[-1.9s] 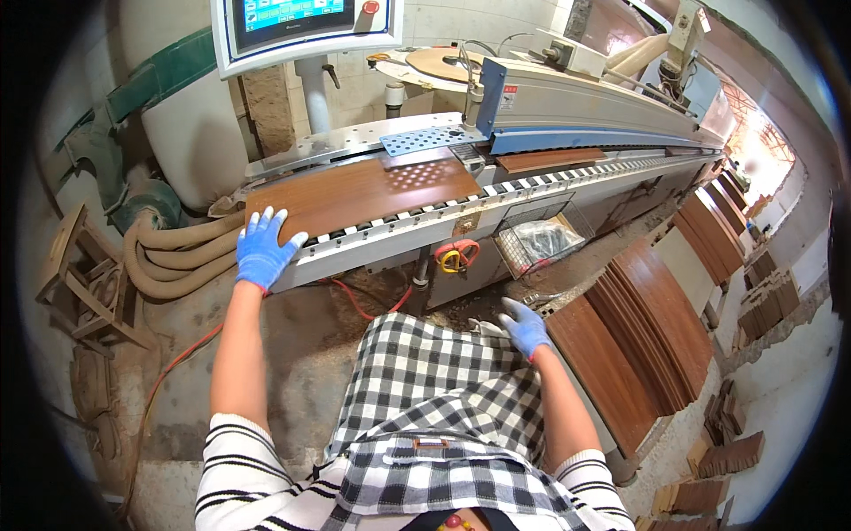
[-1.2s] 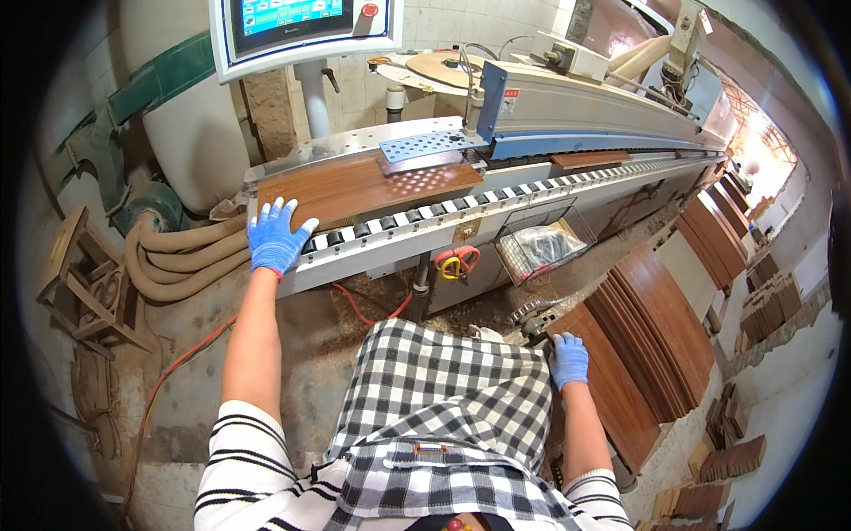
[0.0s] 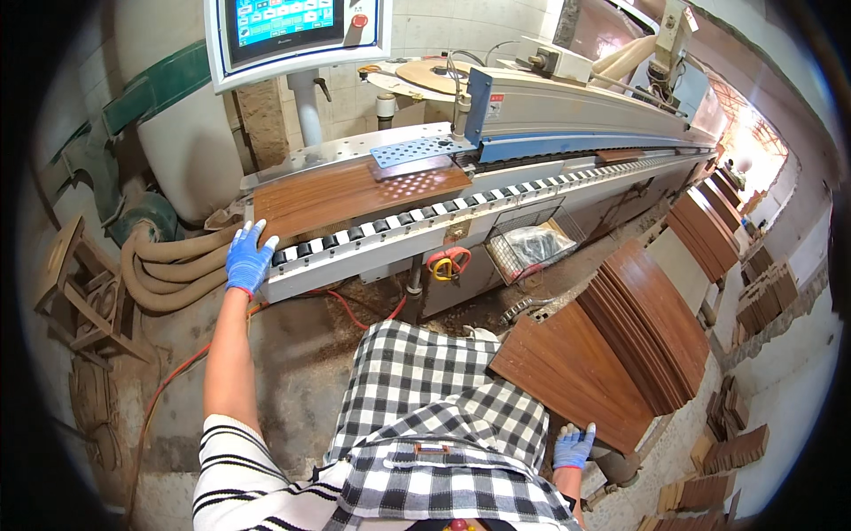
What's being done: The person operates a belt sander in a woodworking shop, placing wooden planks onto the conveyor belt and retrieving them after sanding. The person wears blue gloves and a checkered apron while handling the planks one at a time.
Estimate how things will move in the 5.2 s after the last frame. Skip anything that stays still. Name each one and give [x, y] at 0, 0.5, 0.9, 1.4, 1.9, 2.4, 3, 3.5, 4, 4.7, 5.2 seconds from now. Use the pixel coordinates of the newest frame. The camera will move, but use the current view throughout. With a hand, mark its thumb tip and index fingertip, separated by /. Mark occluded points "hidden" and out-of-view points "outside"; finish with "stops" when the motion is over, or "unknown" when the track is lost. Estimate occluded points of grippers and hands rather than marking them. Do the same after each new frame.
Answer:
wide brown wooden plank: [362, 192] [368, 191] [374, 190] [414, 184] [643, 154] stops
wide brown wooden plank: [576, 376] [574, 375] [574, 373] [575, 374] [534, 325] [389, 256] [372, 200] [385, 197] [388, 193] [371, 189] [372, 190]
right hand: [596, 424]/[580, 425] [604, 428]/[588, 424] [611, 430]/[598, 423] [611, 426]/[599, 423] [591, 388]/[586, 381] [455, 277]/[445, 277] [568, 375]/[560, 364] [597, 404]/[590, 401] [597, 397]/[588, 394] [594, 401]/[582, 398] [600, 406]/[582, 402]

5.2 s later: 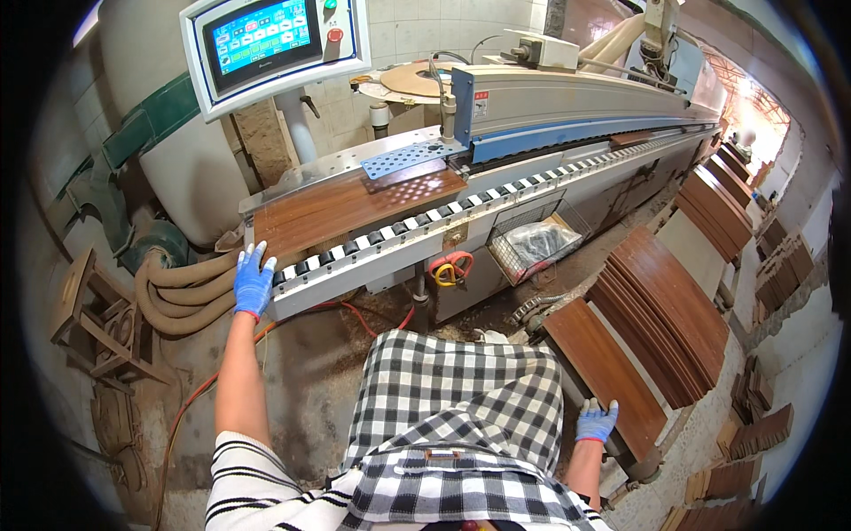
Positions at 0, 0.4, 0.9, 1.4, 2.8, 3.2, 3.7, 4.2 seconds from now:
wide brown wooden plank: [356, 206] [358, 207] [375, 200] [425, 191] [605, 147] stops
wide brown wooden plank: [609, 372] [610, 372] [609, 373] [603, 368] [338, 211] stops
left hand: [271, 261]/[262, 243] [268, 262]/[261, 245] [286, 253]/[278, 238] [339, 232]/[322, 213] [281, 260]/[266, 240] [280, 255]/[266, 235] [273, 260]/[260, 240] [270, 261]/[258, 241]
right hand: [619, 402]/[601, 398] [626, 411]/[609, 406] [634, 421]/[620, 416] [623, 427]/[618, 423] [530, 316]/[523, 307] [610, 282]/[613, 263] [610, 279]/[608, 266] [661, 319]/[642, 322]

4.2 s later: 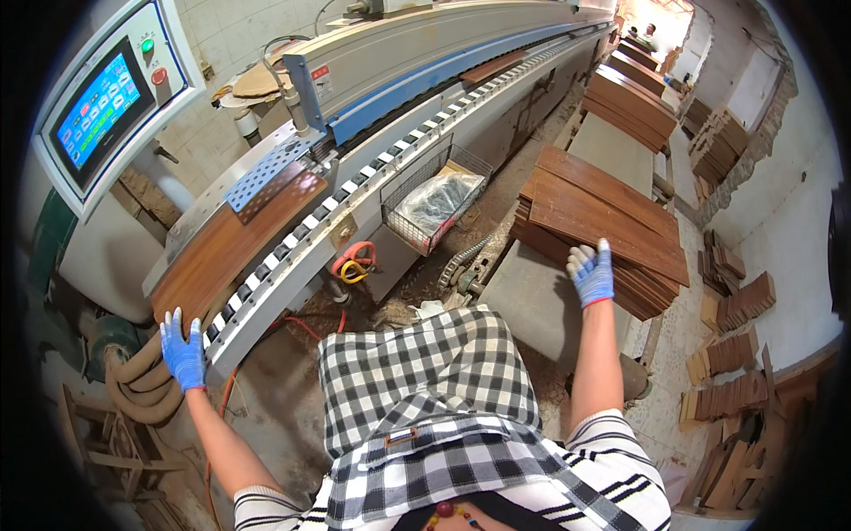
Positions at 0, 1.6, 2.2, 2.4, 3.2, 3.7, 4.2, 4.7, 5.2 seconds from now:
wide brown wooden plank: [229, 248] [196, 270] [478, 87] stops
narrow brown wooden plank: [605, 226] [544, 267] [476, 271] [418, 296] [266, 292] [227, 252] [229, 238] [227, 236] [223, 235]
left hand: [194, 323]/[176, 309] [202, 317]/[184, 304] [303, 283]/[278, 255] [305, 323]/[289, 295] [222, 362]/[198, 332] [198, 314]/[182, 297] [191, 308]/[171, 297] [180, 311]/[166, 302] [178, 311]/[165, 303]
right hand: [600, 240]/[580, 247] [601, 294]/[590, 289] [546, 302]/[532, 296] [506, 305]/[490, 293] [368, 240]/[360, 243] [341, 264]/[327, 263] [489, 323]/[481, 318] [486, 331]/[477, 326] [486, 330]/[476, 325]

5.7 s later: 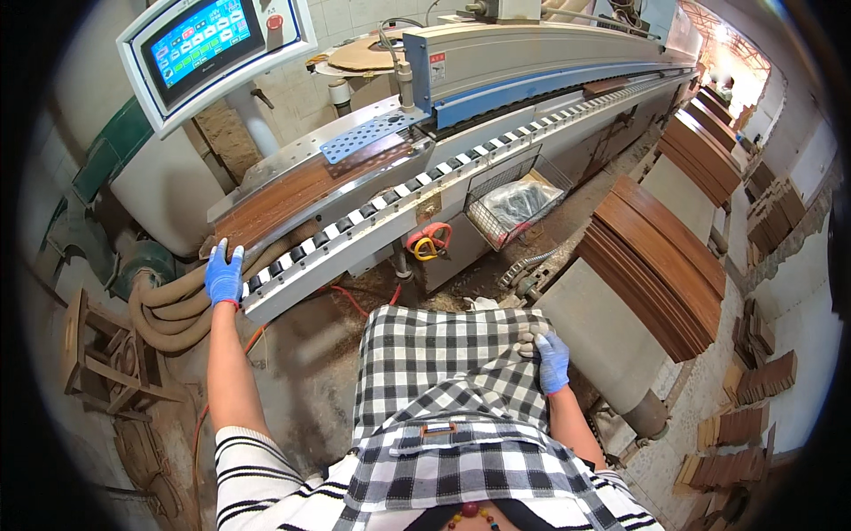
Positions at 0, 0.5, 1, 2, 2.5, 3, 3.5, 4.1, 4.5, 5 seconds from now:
narrow brown wooden plank: [303, 190] [303, 189] [325, 180] [407, 134] hidden hidden hidden hidden hidden hidden
stack of narrow wooden planks: [648, 279] [648, 279] [648, 279] [648, 279] [645, 280] [629, 298] stops
narrow brown wooden plank: [660, 264] [660, 264] [660, 264] [660, 264] [651, 267] [636, 286] [639, 281] [594, 317] [379, 254] [304, 195]
left hand: [238, 249]/[222, 239] [238, 249]/[222, 240] [260, 235]/[244, 226] [561, 231]/[558, 239] [579, 229]/[582, 238] [564, 254]/[564, 259] [564, 236]/[560, 225] [491, 282]/[488, 268] [278, 293]/[260, 262] [248, 249]/[233, 240]
right hand: [538, 336]/[530, 329] [538, 336]/[531, 330] [541, 336]/[533, 329] [699, 371]/[692, 366] [703, 358]/[695, 352] [697, 379]/[691, 371] [714, 372]/[704, 366] [686, 389]/[678, 381] [527, 255]/[513, 253] [490, 251]/[476, 249]

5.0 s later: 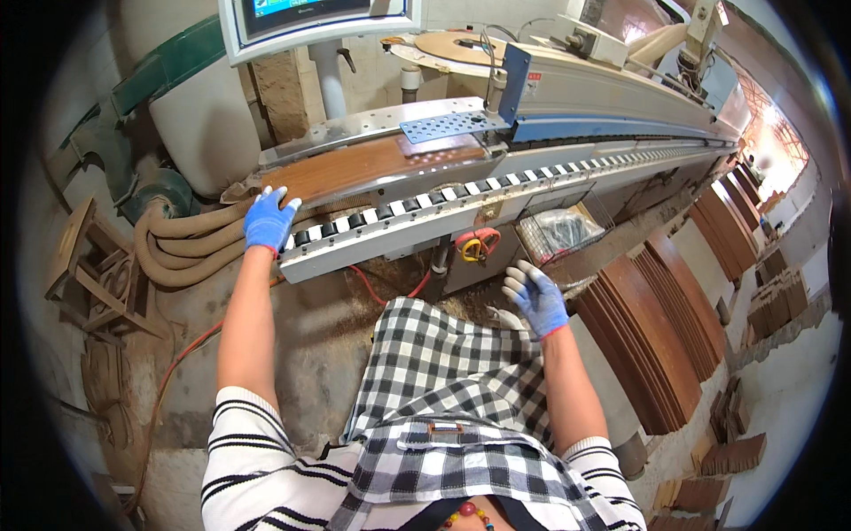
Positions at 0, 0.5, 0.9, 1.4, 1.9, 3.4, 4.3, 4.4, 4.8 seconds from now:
stack of narrow wooden planks: [641, 342] [641, 342] [641, 342] [641, 342] [641, 342] [641, 352] [514, 336] [476, 330] [441, 322]
narrow brown wooden plank: [370, 166] [386, 156] [403, 154] [459, 151] [459, 151] hidden hidden hidden hidden
white cloth: [509, 320] [509, 320] [510, 326] [540, 315] [466, 263] [430, 377] stops
narrow brown wooden plank: [653, 335] [653, 335] [653, 335] [653, 335] [653, 335] [644, 345] [504, 328] [464, 324] [441, 322]
left hand: [296, 203]/[281, 189] [310, 186]/[295, 175] [342, 180]/[325, 169] [530, 312]/[539, 278] [439, 227]/[460, 217] [603, 282]/[598, 293] [386, 300]/[400, 294] [333, 313]/[348, 305] [311, 325]/[312, 312]
right hand: [536, 267]/[521, 262] [548, 342]/[550, 336] [516, 352]/[533, 338] [543, 308]/[540, 305] [547, 305]/[549, 291] [696, 415]/[685, 412] [634, 361]/[624, 350] [600, 333]/[589, 324] [572, 323]/[567, 310]

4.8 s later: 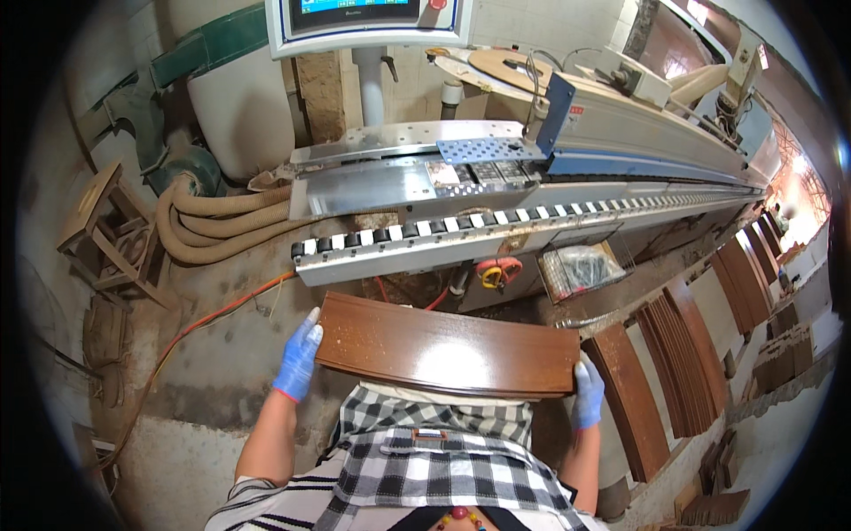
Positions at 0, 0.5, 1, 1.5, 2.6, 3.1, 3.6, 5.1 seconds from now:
narrow brown wooden plank: [449, 345] [456, 328] [404, 195] [412, 173] [532, 175] [532, 175] [532, 175] hidden
narrow brown wooden plank: hidden hidden [447, 349] [447, 349] [458, 342] [460, 364] [455, 387] [400, 172]
left hand: [320, 330]/[323, 316] [314, 316]/[311, 297] [313, 228]/[310, 204] [332, 200]/[325, 184] [353, 207]/[346, 187] [349, 203]/[343, 188] [343, 199]/[339, 186] [345, 199]/[321, 181]
right hand: [579, 364]/[576, 350] [597, 341]/[594, 322] [552, 234]/[538, 225] [568, 364]/[590, 351] [571, 327]/[572, 328] [587, 357]/[585, 344] [593, 366]/[586, 356] [561, 362]/[585, 345]

